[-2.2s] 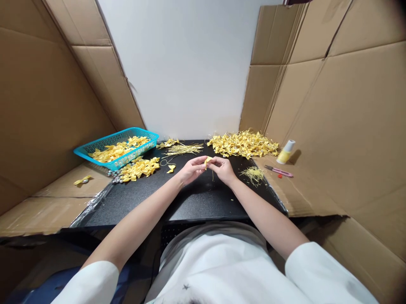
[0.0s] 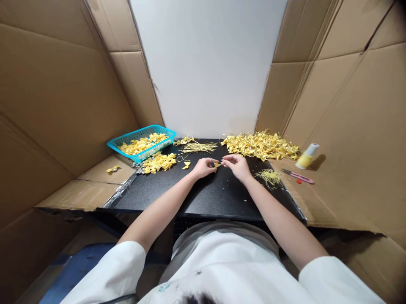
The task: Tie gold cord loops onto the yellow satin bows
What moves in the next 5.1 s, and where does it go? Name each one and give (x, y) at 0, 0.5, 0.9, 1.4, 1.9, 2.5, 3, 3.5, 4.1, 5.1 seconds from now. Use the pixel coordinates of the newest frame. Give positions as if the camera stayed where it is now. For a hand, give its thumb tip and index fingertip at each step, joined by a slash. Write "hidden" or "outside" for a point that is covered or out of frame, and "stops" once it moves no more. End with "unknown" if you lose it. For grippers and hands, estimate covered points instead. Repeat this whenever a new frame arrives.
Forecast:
yellow satin bow: (216, 165) (213, 168) (214, 168) (216, 170) (221, 176) (220, 176) (224, 174) (225, 176) (227, 170) (226, 168)
gold twist tie: (221, 163) (218, 165) (219, 166) (220, 164) (223, 165) (221, 165) (219, 164) (223, 166) (227, 161) (229, 159)
small silver bell: hidden hidden (139, 170) (192, 163) (220, 161) (220, 163) hidden hidden hidden hidden
left hand: (217, 170)/(220, 164) (154, 168)/(156, 166) (138, 176)/(139, 176) (191, 161)/(191, 161) (221, 160)/(220, 158) (223, 162)/(220, 162) (219, 157)/(217, 159) (222, 160)/(221, 160) (228, 175)/(229, 169) (225, 174)/(229, 168)
right hand: (221, 160)/(223, 159) (217, 166)/(219, 165) (217, 166)/(219, 165) (217, 165)/(219, 164) (219, 161)/(221, 163) (217, 164)/(220, 161) (219, 172)/(219, 172) (220, 161)/(221, 162) (226, 154)/(225, 155) (228, 152)/(228, 153)

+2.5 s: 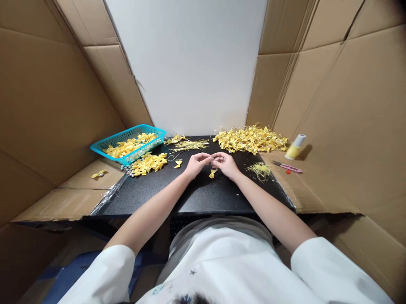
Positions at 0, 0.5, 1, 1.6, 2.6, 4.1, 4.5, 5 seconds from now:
yellow satin bow: (213, 173) (217, 171) (217, 172) (219, 166) (218, 165) (213, 160) stops
gold twist tie: (213, 162) (211, 161) (214, 163) (218, 158) (220, 155) hidden hidden hidden
left hand: (214, 158)/(212, 159) (210, 154)/(208, 156) (213, 156)/(212, 157) (221, 172)/(222, 165) (218, 171)/(222, 164) (214, 161)/(209, 162) stops
right hand: (208, 161)/(211, 158) (212, 169)/(211, 169) (211, 158)/(212, 159) (217, 150)/(216, 152) (219, 148)/(219, 149) (215, 160)/(219, 165) stops

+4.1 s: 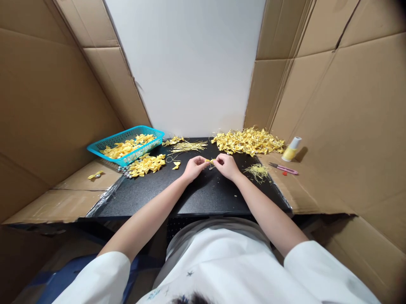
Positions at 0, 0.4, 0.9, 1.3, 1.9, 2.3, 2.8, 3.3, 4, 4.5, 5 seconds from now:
left hand: (212, 163)/(207, 163) (212, 162)/(206, 163) (212, 162)/(206, 163) (212, 162)/(206, 163) (211, 161)/(206, 162) (212, 161)/(206, 162) (212, 163)/(207, 165) (209, 163)/(208, 166) (208, 166)/(210, 169) (208, 168)/(211, 171) (208, 166)/(208, 167)
right hand: (213, 161)/(217, 166) (212, 163)/(216, 167) (212, 163)/(216, 168) (212, 163)/(216, 168) (212, 163)/(215, 168) (212, 163)/(216, 168) (212, 163)/(214, 168) (211, 162)/(212, 167) (212, 167)/(209, 169) (212, 169)/(210, 170) (217, 162)/(214, 159)

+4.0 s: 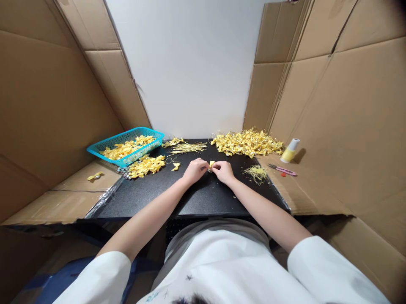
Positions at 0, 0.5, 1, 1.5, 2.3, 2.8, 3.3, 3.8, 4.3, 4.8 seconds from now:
right hand: (211, 169)/(209, 170) (211, 171)/(209, 171) (216, 164)/(213, 160) (209, 169)/(208, 163) (209, 163)/(209, 164) (212, 159)/(211, 161) (210, 161)/(209, 162) (215, 152)/(214, 153) (221, 147)/(224, 148) (221, 152)/(222, 154)

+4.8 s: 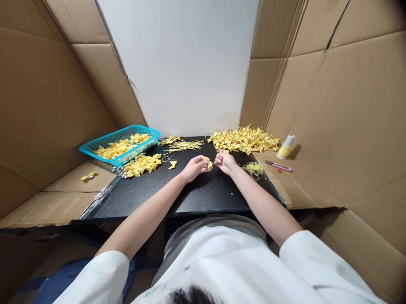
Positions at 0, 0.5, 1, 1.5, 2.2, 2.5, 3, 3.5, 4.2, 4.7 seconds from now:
yellow satin bow: (209, 163) (213, 162) (211, 166) (213, 166) (213, 167) (212, 166) (213, 175) (213, 177) stops
left hand: (210, 161)/(207, 162) (213, 163)/(210, 163) (211, 161)/(208, 162) (214, 165)/(214, 165) (214, 165)/(214, 166) (215, 165)/(212, 167) (215, 178)/(215, 179) (217, 174)/(216, 174) (215, 179)/(216, 175) (196, 162)/(199, 161)
right hand: (218, 149)/(219, 151) (220, 147)/(222, 150) (217, 149)/(220, 148) (219, 150)/(222, 150) (219, 150)/(220, 149) (221, 146)/(218, 146) (216, 150)/(214, 151) (210, 158)/(211, 157) (210, 163)/(210, 159) (210, 163)/(210, 160)

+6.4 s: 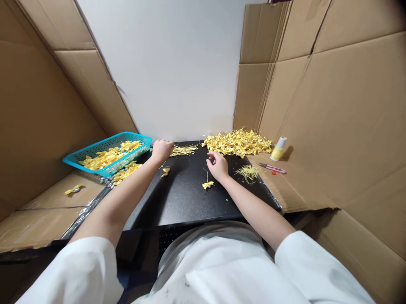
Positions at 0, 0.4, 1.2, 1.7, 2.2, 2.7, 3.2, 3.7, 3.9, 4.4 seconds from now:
gold cord: (177, 146) (200, 172) (203, 183) (203, 184) (202, 184) (211, 202) (210, 195) stops
left hand: (174, 148)/(173, 152) (196, 172)/(195, 178) (199, 184)/(196, 186) (198, 185)/(198, 184) (201, 187)/(199, 185) (209, 191)/(209, 194) (211, 190)/(208, 186) (211, 188)/(213, 188) stops
right hand: (207, 161)/(204, 156) (205, 174)/(205, 176) (208, 185)/(208, 185) (209, 184)/(212, 183) (210, 181)/(212, 181) (207, 186)/(210, 181) (210, 184)/(212, 183) (214, 183)/(214, 181) (213, 183)/(213, 182) (210, 185)/(212, 184)

